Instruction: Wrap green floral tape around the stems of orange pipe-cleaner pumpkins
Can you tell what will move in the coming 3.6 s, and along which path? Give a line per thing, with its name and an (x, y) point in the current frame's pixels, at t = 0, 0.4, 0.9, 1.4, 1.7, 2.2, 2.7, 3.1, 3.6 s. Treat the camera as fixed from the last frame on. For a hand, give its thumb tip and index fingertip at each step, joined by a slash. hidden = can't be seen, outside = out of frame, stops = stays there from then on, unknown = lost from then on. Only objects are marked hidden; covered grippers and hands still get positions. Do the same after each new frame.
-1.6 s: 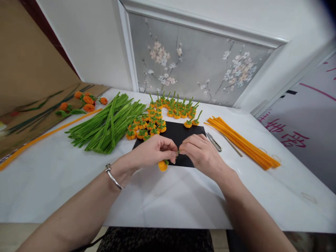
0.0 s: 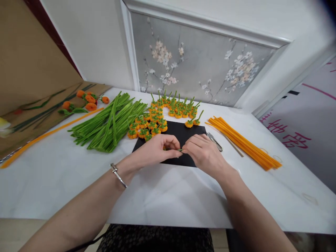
orange pipe-cleaner pumpkin with green stem: (165, 162) (166, 161) (164, 162) (167, 165) (168, 159) (173, 159) (173, 161) (172, 162) (170, 158)
small metal snips: (216, 143) (216, 143) (216, 143) (216, 143) (216, 143) (216, 143) (215, 137) (211, 131) (178, 146)
left hand: (183, 154)/(181, 154) (183, 152)/(178, 159) (184, 149)/(181, 153) (182, 155)/(180, 150) (182, 149)/(180, 145) (184, 151)/(183, 145) (182, 144)/(179, 145) (181, 144)/(174, 143) (176, 143)/(172, 140)
right hand: (184, 148)/(185, 153) (185, 147)/(184, 151) (184, 148)/(185, 153) (183, 148)/(182, 151) (185, 145)/(183, 148) (185, 147)/(182, 151) (209, 134)/(210, 133) (209, 134)/(208, 136) (183, 145)/(182, 156)

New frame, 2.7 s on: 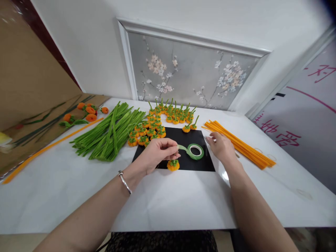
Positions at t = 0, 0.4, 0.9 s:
small metal snips: (213, 140) (208, 135) (178, 151)
left hand: (181, 149)/(178, 150) (180, 149)/(174, 148) (176, 148)/(172, 146)
right hand: (206, 138)/(208, 137) (206, 138)/(206, 140) (182, 149)/(181, 161)

